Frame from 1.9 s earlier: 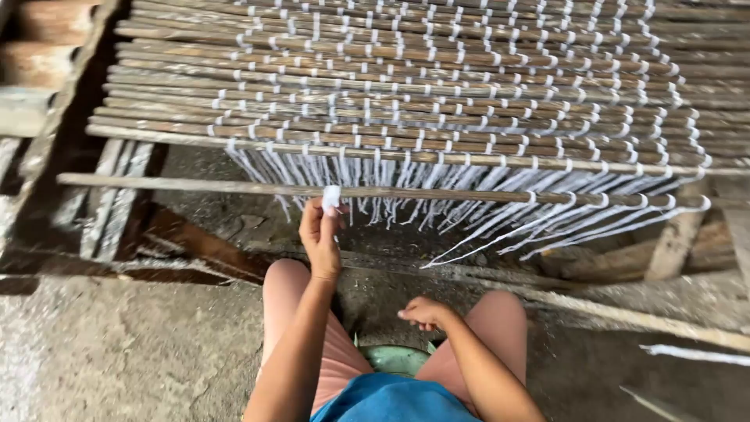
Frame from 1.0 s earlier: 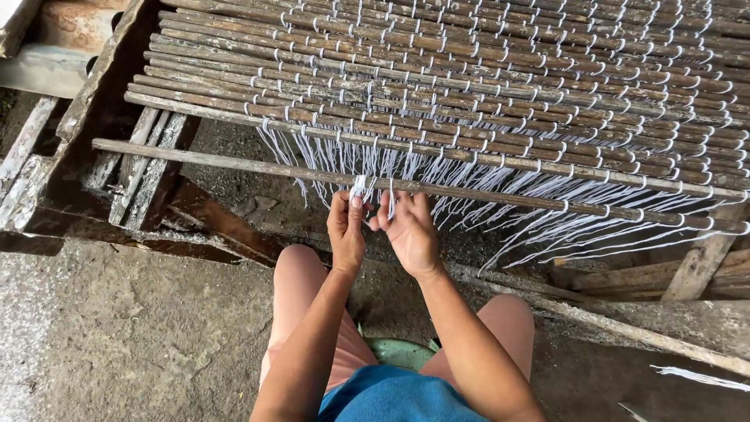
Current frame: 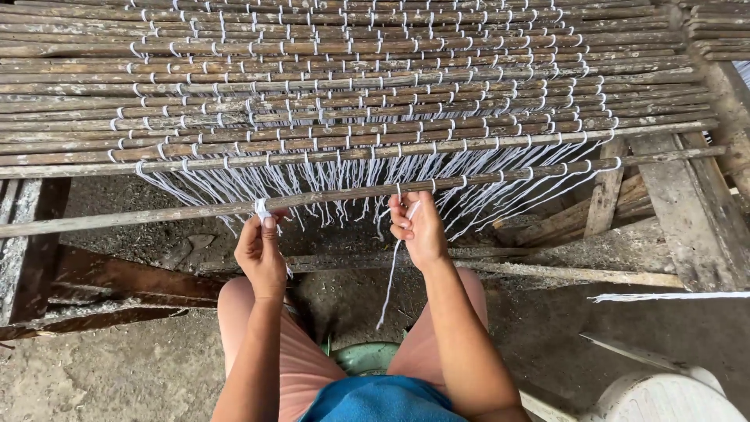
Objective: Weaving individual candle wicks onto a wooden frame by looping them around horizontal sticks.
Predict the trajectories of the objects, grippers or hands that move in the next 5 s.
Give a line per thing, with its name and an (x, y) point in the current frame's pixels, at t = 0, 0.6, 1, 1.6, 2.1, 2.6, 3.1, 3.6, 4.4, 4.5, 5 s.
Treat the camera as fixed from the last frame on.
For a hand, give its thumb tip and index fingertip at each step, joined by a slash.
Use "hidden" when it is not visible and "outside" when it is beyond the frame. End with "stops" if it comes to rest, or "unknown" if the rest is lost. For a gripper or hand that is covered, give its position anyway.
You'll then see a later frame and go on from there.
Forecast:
small bundle of white wicks: (261, 210) (274, 207) (274, 207) (273, 208) (270, 207) (265, 205) (273, 208) (279, 215) (262, 208) (263, 211) (259, 213)
left hand: (268, 216)/(280, 215) (271, 215)/(284, 210) (269, 219)/(281, 213) (271, 219)/(286, 213) (272, 216)/(285, 215) (264, 205)/(272, 200) (276, 209)/(286, 208) (294, 230)/(297, 229) (265, 212)/(265, 213) (278, 217)/(274, 220) (281, 219)/(279, 221)
right hand: (427, 183)/(395, 201) (347, 297)/(355, 301) (273, 211)/(275, 210) (279, 221)/(286, 211) (288, 208)/(289, 207) (299, 198)/(304, 194) (309, 198)/(313, 197) (291, 233)/(294, 222) (336, 228)/(332, 205) (318, 233)/(311, 197) (346, 203)/(332, 211)

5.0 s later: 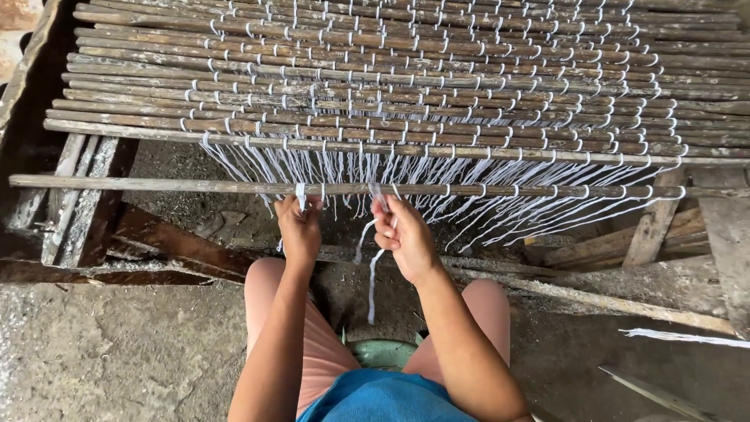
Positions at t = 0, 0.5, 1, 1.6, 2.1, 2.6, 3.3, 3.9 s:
small bundle of white wicks: (301, 197) (304, 197) (308, 198) (307, 196) (253, 188) (255, 189) (261, 194) (244, 196)
left hand: (320, 205)/(319, 207) (325, 202)/(323, 206) (325, 213)/(312, 201) (300, 209)/(313, 207) (248, 190)/(263, 193) (256, 192)/(272, 197) (255, 208)/(260, 208) (239, 214)/(246, 214)
right hand: (390, 197)/(375, 203) (397, 205)/(371, 226) (350, 287)/(355, 299) (317, 192)/(318, 187) (338, 191)/(312, 204) (358, 184)/(326, 208) (274, 220)/(274, 205) (239, 207)/(241, 200)

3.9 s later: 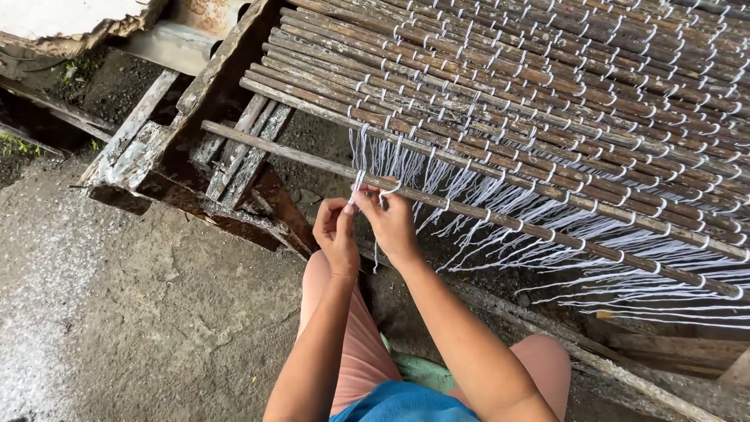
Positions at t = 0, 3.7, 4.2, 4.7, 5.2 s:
thick bundle of white wicks: hidden hidden hidden (568, 213) (459, 252)
right hand: (349, 199)/(352, 192) outside unknown

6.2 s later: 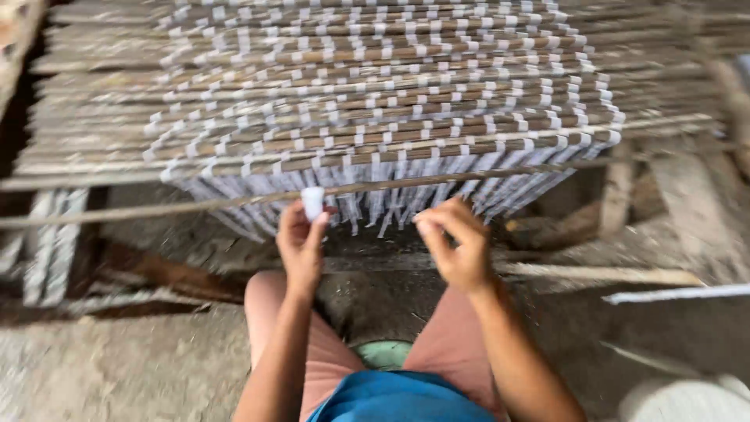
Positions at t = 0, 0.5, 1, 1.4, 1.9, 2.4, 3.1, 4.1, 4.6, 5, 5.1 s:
thin brown wooden stick: (352, 188) (368, 195) stops
thick bundle of white wicks: (313, 205) (319, 211) (316, 211) (309, 207) (296, 216) (289, 216) (293, 216) (278, 223) (257, 225) (248, 226) (247, 227)
single white wick: hidden hidden hidden hidden (322, 207) (321, 216) (322, 208) (322, 232) (524, 228) (576, 216) (574, 218)
left hand: (325, 216)/(311, 205) (321, 213)/(326, 211) (316, 214)/(323, 214) (299, 211)/(307, 210) (316, 218)/(315, 221) (301, 210)/(308, 219) (306, 214)/(312, 218) (294, 220)/(303, 222) (273, 220)/(284, 215) (266, 223)/(279, 237) (265, 225)/(279, 239)
right hand: (417, 223)/(412, 221) (327, 205)/(327, 197) (330, 206)/(329, 205) (348, 201)/(344, 200) (349, 201)/(348, 200) (345, 207)/(339, 210) (344, 222)/(338, 223) (334, 211)/(331, 227) (539, 195)/(534, 201) (595, 192)/(594, 195) (599, 189)/(592, 191)

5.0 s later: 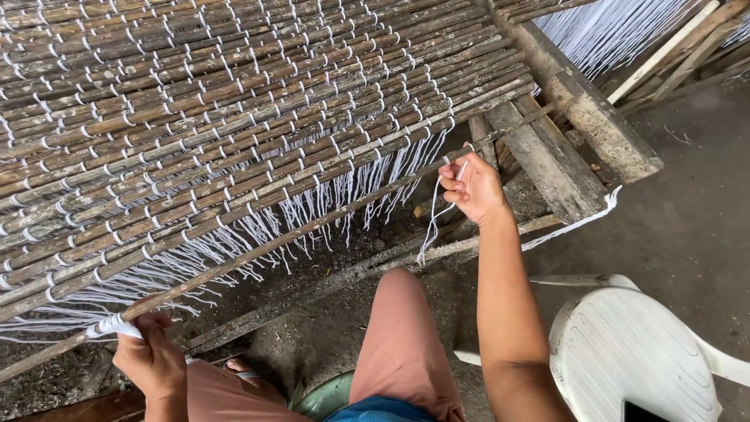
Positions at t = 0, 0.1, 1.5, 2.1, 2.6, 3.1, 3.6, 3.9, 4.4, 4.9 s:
thick bundle of white wicks: (117, 327) (117, 328) (135, 291) (150, 291) (159, 295) (153, 295) (128, 315) (125, 317) (147, 304) (158, 298)
single white wick: (438, 199) (438, 201) (432, 171) stops
single white wick: hidden hidden hidden hidden (192, 290) (195, 294) (372, 219) (405, 222) (403, 202) hidden
left hand: (140, 314)/(165, 321) (140, 315)/(167, 322) (152, 289)/(169, 299) (169, 295)/(176, 297) (160, 302)/(173, 297) (164, 303)/(169, 295) (146, 315)/(152, 308) (139, 319)/(146, 314) (155, 310)/(167, 301) (164, 302)/(169, 298)
right hand: (457, 164)/(457, 167) (459, 161)/(454, 164) (368, 271)/(382, 262) (232, 286)/(215, 278) (207, 264)/(201, 259) (186, 268)/(185, 272) (385, 180)/(373, 191) (411, 165)/(406, 178) (345, 267)/(350, 273) (162, 301)/(163, 293)

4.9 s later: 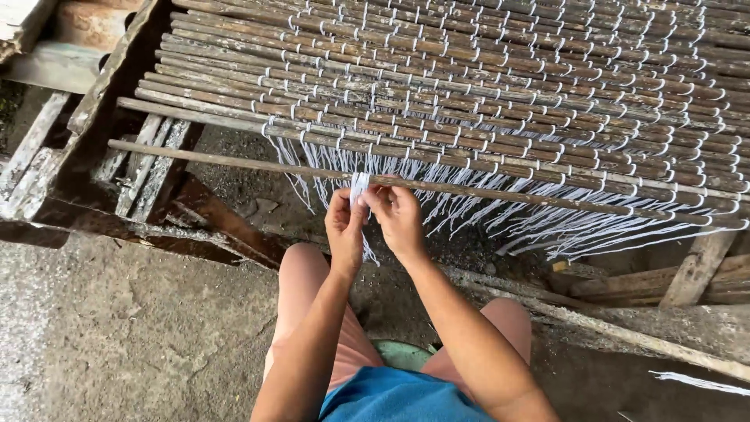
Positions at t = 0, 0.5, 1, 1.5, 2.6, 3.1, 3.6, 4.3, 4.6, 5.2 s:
thick bundle of white wicks: (359, 191) (358, 191) (351, 184) (343, 184) (358, 185) (360, 188) (352, 186) (343, 183) (352, 191) (356, 204)
single white wick: hidden (382, 206) (395, 206) (506, 251) (543, 230) hidden hidden hidden hidden hidden
left hand: (361, 196)/(364, 196) (354, 200)/(360, 198) (346, 193)/(349, 190) (352, 184)/(355, 196) (358, 193)/(367, 196) (360, 199)/(363, 196) (348, 192)/(353, 191) (340, 188)/(343, 192) (353, 198)/(354, 193) (359, 215)/(359, 215)
right hand: (359, 195)/(363, 190) (403, 197)/(397, 187) (400, 189)/(401, 180) (553, 204)/(525, 205) (484, 253)/(472, 261) (381, 204)/(384, 186) (396, 190)/(396, 179) (391, 190)/(388, 185) (394, 191)/(395, 191) (376, 191)/(377, 187)

